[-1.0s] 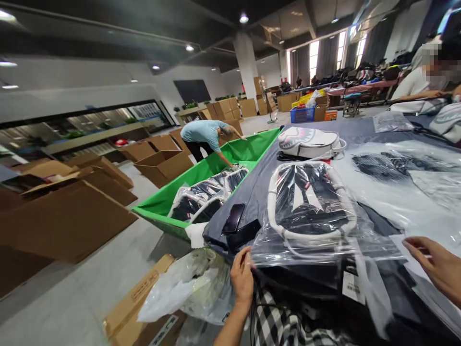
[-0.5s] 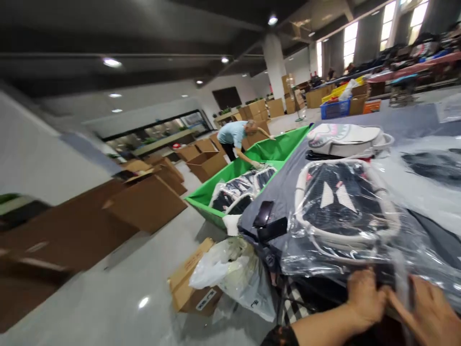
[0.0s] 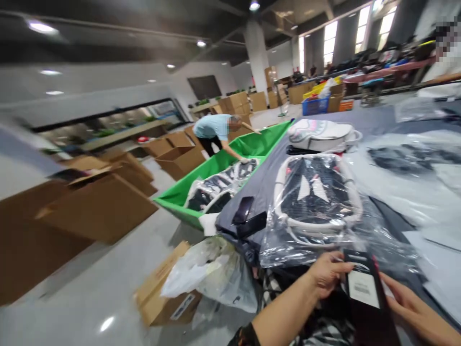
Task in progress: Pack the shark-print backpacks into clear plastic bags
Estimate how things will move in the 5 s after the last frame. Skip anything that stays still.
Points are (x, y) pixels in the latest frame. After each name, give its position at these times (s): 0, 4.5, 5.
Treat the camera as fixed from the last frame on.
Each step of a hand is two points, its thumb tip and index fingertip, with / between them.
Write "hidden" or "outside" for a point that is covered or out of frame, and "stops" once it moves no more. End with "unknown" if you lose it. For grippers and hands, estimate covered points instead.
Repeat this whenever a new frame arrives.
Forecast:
backpack in clear plastic bag: (317, 200) (322, 202) (323, 207)
left hand: (358, 267)/(352, 263) (267, 251)/(268, 266) (264, 273)/(274, 267)

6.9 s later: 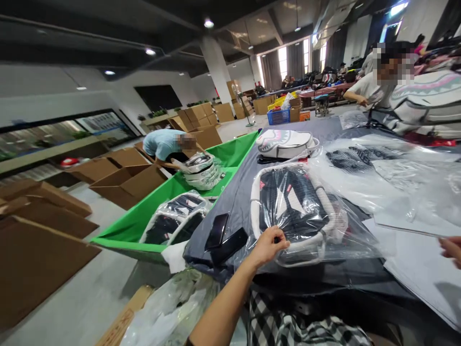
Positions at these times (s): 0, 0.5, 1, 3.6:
left hand: (288, 244)/(282, 247) (296, 242)/(281, 248) (293, 241)/(281, 248) (265, 243)/(264, 246)

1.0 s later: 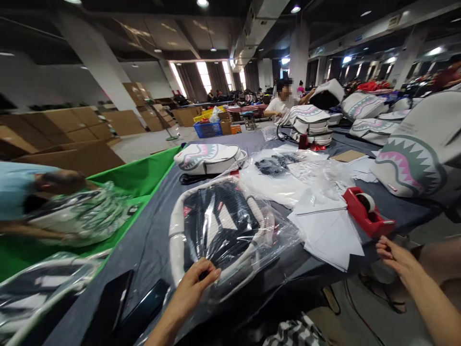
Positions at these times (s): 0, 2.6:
left hand: (225, 266)/(213, 280) (194, 284)/(193, 288)

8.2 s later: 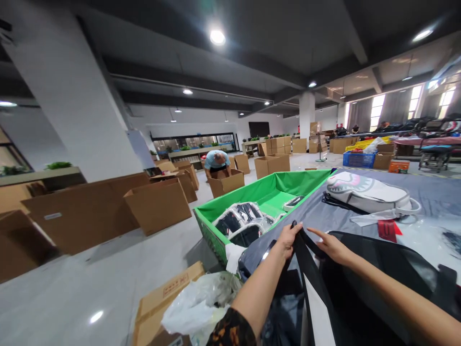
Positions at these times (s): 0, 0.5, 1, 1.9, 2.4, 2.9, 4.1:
black and white backpack with red strap label: (360, 298) (379, 320) (382, 327) (394, 323) (389, 341) (385, 331) (426, 315)
left hand: (303, 218)/(303, 230) (320, 215)/(315, 221) (353, 242)/(348, 235) outside outside outside/(454, 276) outside/(433, 275)
right hand: (310, 240)/(303, 236) (325, 253)/(326, 253) outside outside outside unknown

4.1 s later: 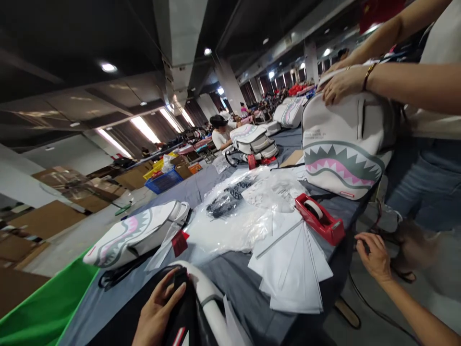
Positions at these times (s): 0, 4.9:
black and white backpack with red strap label: (173, 322) outside
right hand: (354, 241)/(346, 238) (324, 192)/(324, 196)

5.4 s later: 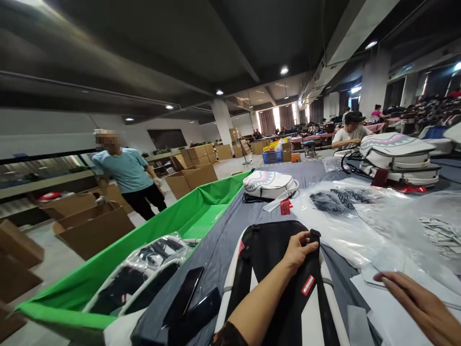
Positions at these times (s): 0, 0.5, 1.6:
right hand: (382, 272)/(383, 276) (324, 240)/(332, 250) (355, 246)/(357, 260)

